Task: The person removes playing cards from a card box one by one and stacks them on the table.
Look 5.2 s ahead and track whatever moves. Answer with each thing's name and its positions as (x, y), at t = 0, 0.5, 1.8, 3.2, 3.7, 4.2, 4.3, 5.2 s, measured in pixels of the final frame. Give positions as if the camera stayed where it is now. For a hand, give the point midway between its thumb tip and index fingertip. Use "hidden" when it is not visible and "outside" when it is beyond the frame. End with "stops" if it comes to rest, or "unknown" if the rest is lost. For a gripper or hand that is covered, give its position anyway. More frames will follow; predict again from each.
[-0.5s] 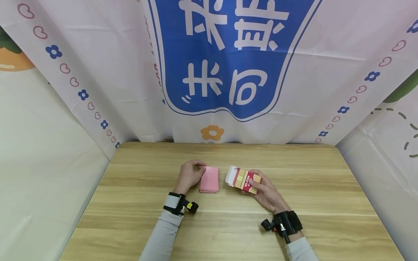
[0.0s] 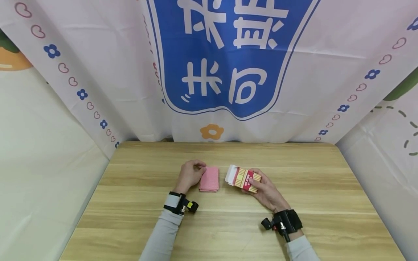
left hand: (200, 167) (200, 166) (224, 169) (226, 181) (225, 180) (220, 176) (220, 175) (213, 169)

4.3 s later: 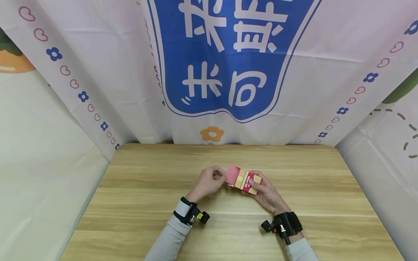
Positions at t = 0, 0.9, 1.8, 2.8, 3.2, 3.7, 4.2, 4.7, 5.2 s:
pink playing card: (233, 175) (230, 172) (213, 167) (210, 178) stops
left hand: (220, 177) (213, 171) (198, 160) (200, 167) (200, 168) (200, 168) (200, 168) (199, 167) (210, 165)

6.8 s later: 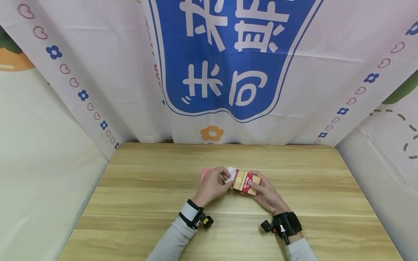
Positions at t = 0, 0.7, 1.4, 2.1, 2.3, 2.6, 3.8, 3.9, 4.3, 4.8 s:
pink playing card: hidden (234, 177) (231, 174) (222, 167) (217, 166) (213, 166) (210, 177) stops
left hand: (226, 180) (226, 181) (216, 175) (204, 164) (201, 160) (199, 156) (200, 166) stops

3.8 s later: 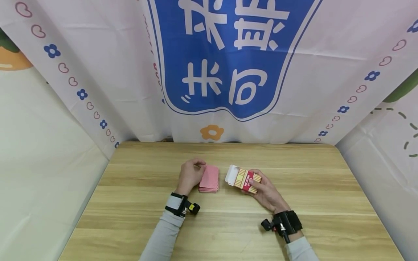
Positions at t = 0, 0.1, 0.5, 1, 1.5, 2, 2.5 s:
left hand: (200, 165) (200, 165) (200, 167) (200, 166) (212, 162) (227, 170) (226, 174)
right hand: (243, 175) (243, 175) (243, 175) (243, 175) (244, 173) (241, 173) (235, 172)

